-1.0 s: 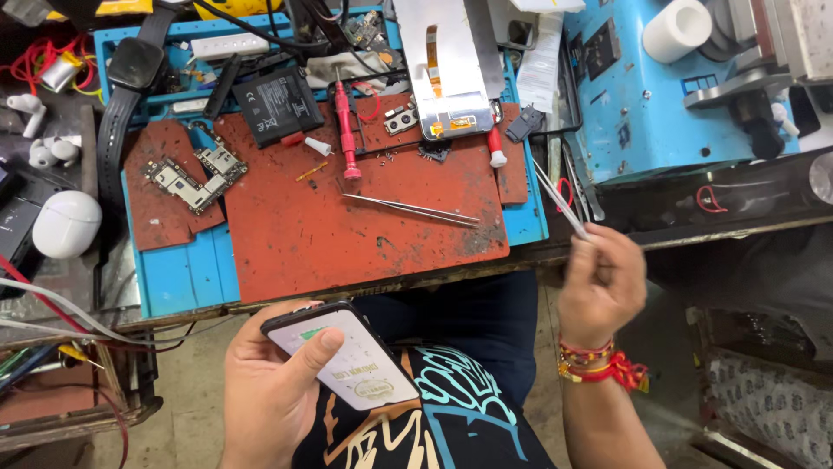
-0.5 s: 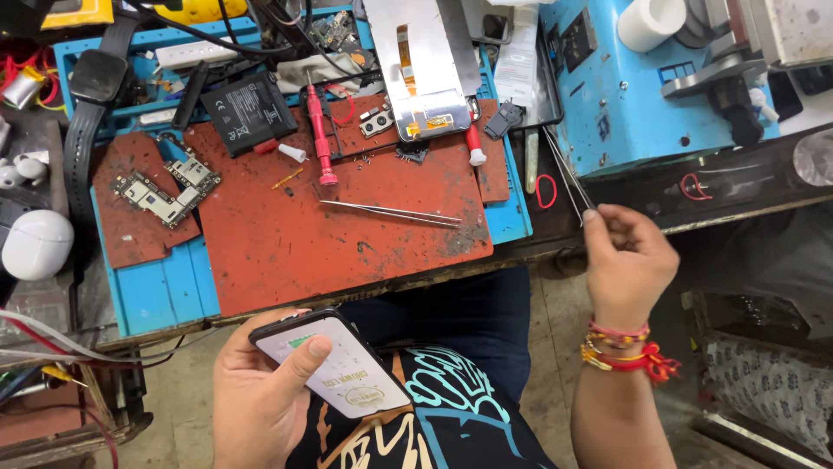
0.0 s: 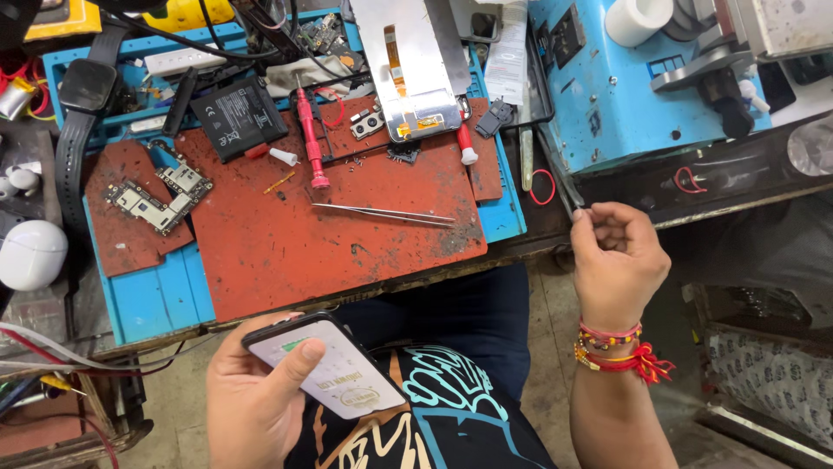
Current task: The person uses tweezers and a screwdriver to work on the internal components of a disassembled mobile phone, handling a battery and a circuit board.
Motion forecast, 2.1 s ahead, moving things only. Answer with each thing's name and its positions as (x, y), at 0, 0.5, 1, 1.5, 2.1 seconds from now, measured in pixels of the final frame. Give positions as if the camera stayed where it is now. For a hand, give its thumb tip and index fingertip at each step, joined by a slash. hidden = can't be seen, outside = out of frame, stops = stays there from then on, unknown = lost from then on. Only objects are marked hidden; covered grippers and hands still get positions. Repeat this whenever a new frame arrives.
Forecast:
opened smartphone: (325, 366) (280, 331) (308, 307) (280, 295) (216, 356)
metal tweezers: (561, 177) (570, 176) (541, 199) hidden hidden
metal tweezers: (385, 214) (385, 214) (360, 233) (334, 230) (401, 142)
left hand: (311, 349)/(296, 321) (329, 389)/(326, 367) (391, 333)/(390, 304) (359, 321)/(354, 297) (279, 444)/(228, 410)
right hand: (579, 208)/(594, 201) (588, 209)/(595, 208) (419, 235)/(423, 212) (397, 218)/(400, 207) (463, 157)/(469, 150)

